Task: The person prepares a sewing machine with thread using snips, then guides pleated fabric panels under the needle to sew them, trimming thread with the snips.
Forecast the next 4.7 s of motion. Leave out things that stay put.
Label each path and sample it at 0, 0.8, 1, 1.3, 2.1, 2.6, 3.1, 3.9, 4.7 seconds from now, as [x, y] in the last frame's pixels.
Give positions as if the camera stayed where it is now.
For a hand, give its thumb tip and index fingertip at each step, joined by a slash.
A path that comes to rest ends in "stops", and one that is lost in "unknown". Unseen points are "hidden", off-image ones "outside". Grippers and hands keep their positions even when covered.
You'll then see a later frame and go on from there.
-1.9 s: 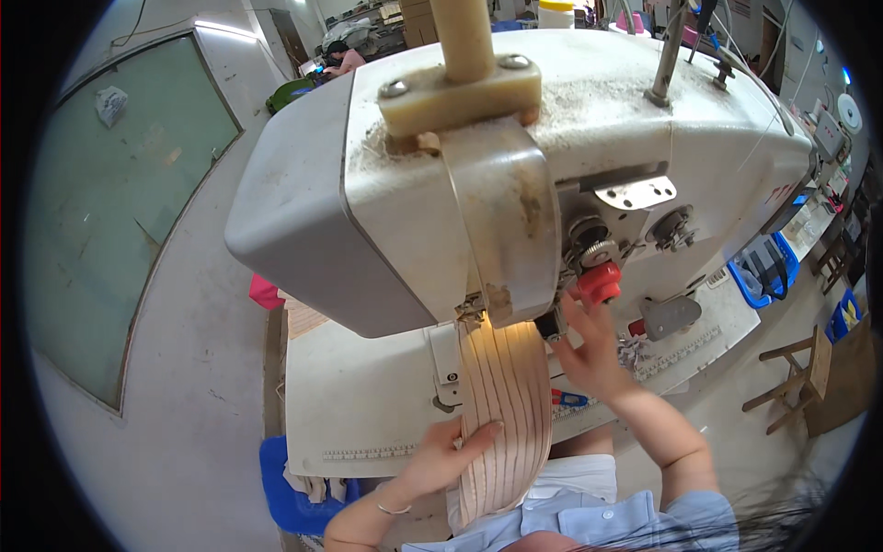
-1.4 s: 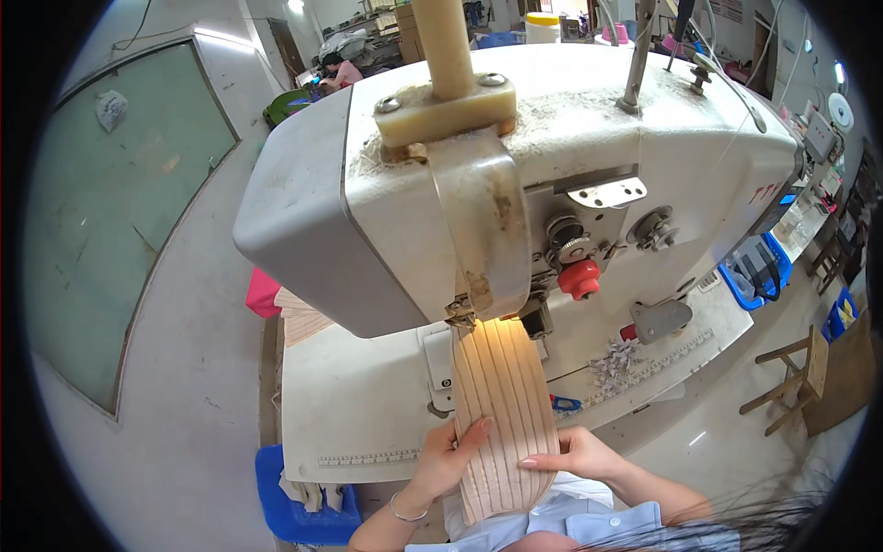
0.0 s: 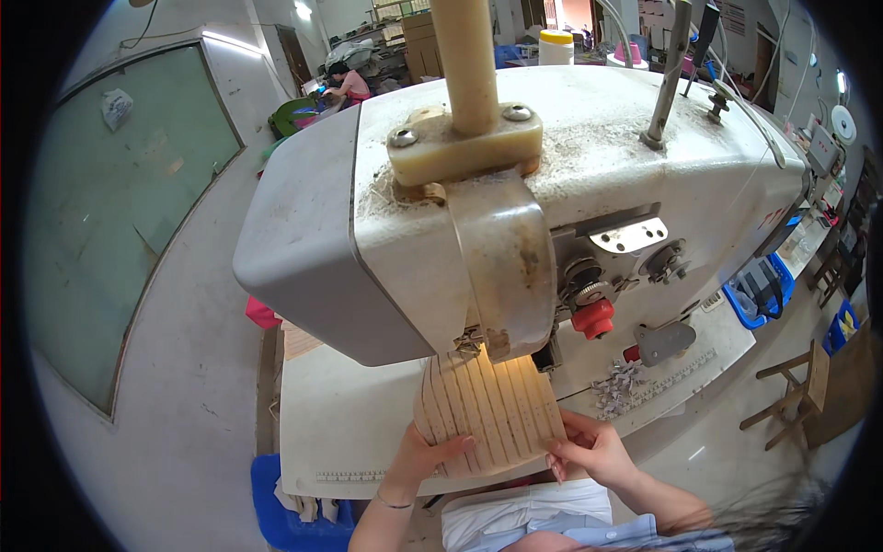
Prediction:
beige pleated fabric panel: [488, 407] [472, 373] [452, 362] [434, 359] [457, 416] [468, 399] [472, 426] [520, 421] [517, 389]
left hand: [472, 442]/[465, 406] [442, 354]/[436, 332] [424, 330]/[422, 315] [418, 315]/[418, 304] [501, 431]/[476, 408] [434, 469]/[452, 440] [475, 456]/[473, 436] [515, 521]/[513, 499] [497, 449]/[499, 440]
right hand: [551, 444]/[539, 417] [539, 365]/[538, 364] [533, 340]/[530, 344] [536, 331]/[535, 343] [503, 382]/[505, 392] [508, 374]/[516, 379] [528, 375]/[545, 327] [575, 448]/[568, 416] [571, 385]/[571, 342]

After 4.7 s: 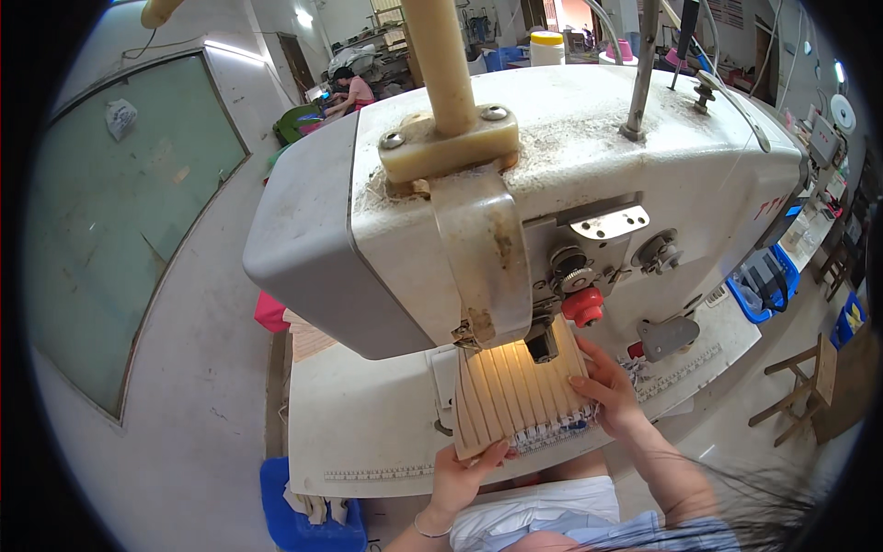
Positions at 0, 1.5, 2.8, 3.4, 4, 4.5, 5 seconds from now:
beige pleated fabric panel: [521, 386] [462, 353] [442, 402] [442, 402] [442, 402] [442, 402] [449, 378]
small fabric tab with white clip: hidden hidden [601, 378] [570, 389] [560, 421] [544, 410] [506, 364]
left hand: [501, 445]/[503, 437] [468, 350]/[474, 366] [584, 376]/[586, 371] [565, 393]/[566, 391] [546, 424]/[551, 413] [525, 420]/[520, 404] [474, 378]/[462, 351]
right hand: [574, 381]/[573, 339] [523, 357]/[522, 343] [614, 399]/[616, 385] [581, 399]/[581, 379] [560, 433]/[554, 401] [554, 406]/[550, 405] [527, 335]/[534, 339]

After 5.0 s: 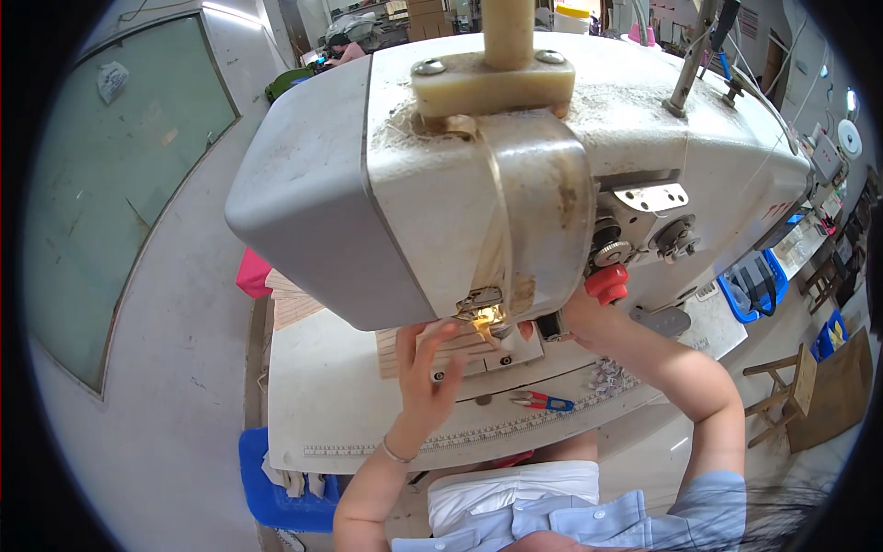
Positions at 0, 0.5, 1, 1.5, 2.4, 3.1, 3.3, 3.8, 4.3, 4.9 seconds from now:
beige pleated fabric panel: [439, 352] [443, 350] [422, 360] [435, 369] [421, 358] [415, 352] [411, 363] [488, 415] [495, 420] [476, 396]
left hand: [464, 354]/[454, 325] [459, 332]/[455, 315] [467, 337]/[457, 310] [478, 337]/[473, 309] [442, 283]/[439, 274] [436, 276]/[435, 266] [439, 307]/[440, 295] [479, 429]/[479, 426] [479, 477]/[485, 443] [462, 426]/[459, 390]
right hand: [521, 312]/[528, 317] [511, 308]/[513, 311] [511, 326]/[513, 319] [535, 325]/[528, 320] [539, 334]/[540, 321] [532, 328]/[531, 317] [536, 319]/[530, 312] [511, 387]/[506, 382] [511, 455]/[507, 437] [511, 448]/[506, 429]

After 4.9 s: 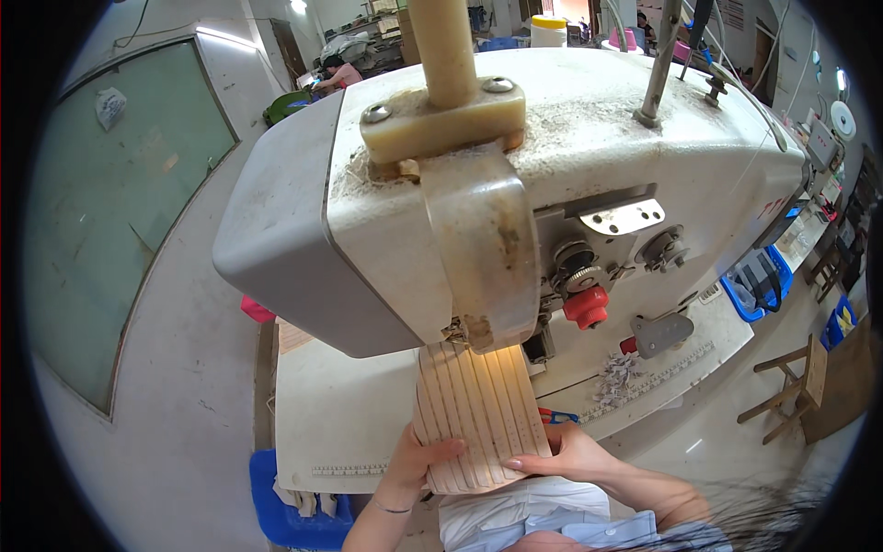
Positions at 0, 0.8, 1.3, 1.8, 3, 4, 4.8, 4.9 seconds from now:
beige pleated fabric panel: [477, 414] [463, 378] [427, 353] [419, 353] [446, 407] [497, 436] [529, 405] [530, 400]
left hand: [464, 444]/[460, 409] [436, 358]/[431, 334] unknown
right hand: [513, 465]/[509, 446] [500, 387]/[502, 397] [508, 348]/[505, 365] [506, 345]/[503, 359] [499, 376]/[500, 380] [537, 392]/[534, 366] [586, 403]/[574, 374] [584, 394]/[574, 365]

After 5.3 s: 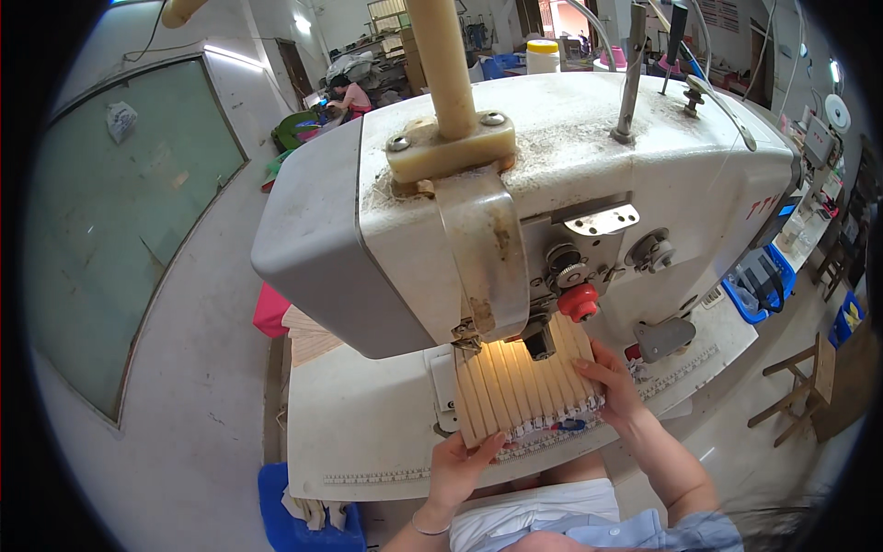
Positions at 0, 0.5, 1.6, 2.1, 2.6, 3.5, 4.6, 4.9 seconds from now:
beige pleated fabric panel: [526, 379] [505, 360] [468, 350] [454, 349] [470, 395] [470, 395] [421, 398] [442, 398]
small fabric tab with white clip: hidden hidden hidden hidden [620, 406] [550, 413] [512, 355] [514, 352]
left hand: [499, 436]/[501, 429] [480, 387]/[485, 381] [468, 352]/[469, 357] [418, 312]/[435, 301] [490, 427]/[495, 409] [542, 415]/[546, 412] [485, 362]/[460, 339] [485, 362]/[464, 329]
right hand: [579, 363]/[566, 338] [565, 316]/[556, 306] [519, 354]/[516, 342] [594, 362]/[590, 339] [622, 413]/[627, 407] [557, 416]/[556, 416] [527, 326]/[523, 324] [524, 329]/[523, 328]

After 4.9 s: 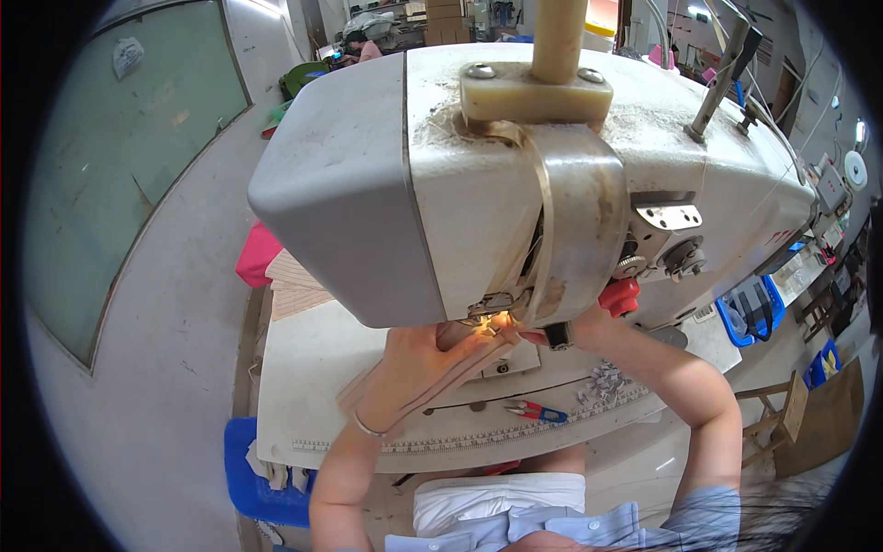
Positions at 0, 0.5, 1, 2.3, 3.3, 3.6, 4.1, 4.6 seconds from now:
beige pleated fabric panel: [435, 375] [421, 381] [417, 364] [410, 352] [490, 424] [487, 420] [471, 404] [460, 381]
right hand: [522, 312]/[519, 311] [510, 333]/[511, 322] [537, 347]/[532, 339] [533, 341]/[530, 324] [515, 464]/[506, 456] [518, 493]/[506, 482] [509, 476]/[498, 465] [507, 428]/[494, 417]

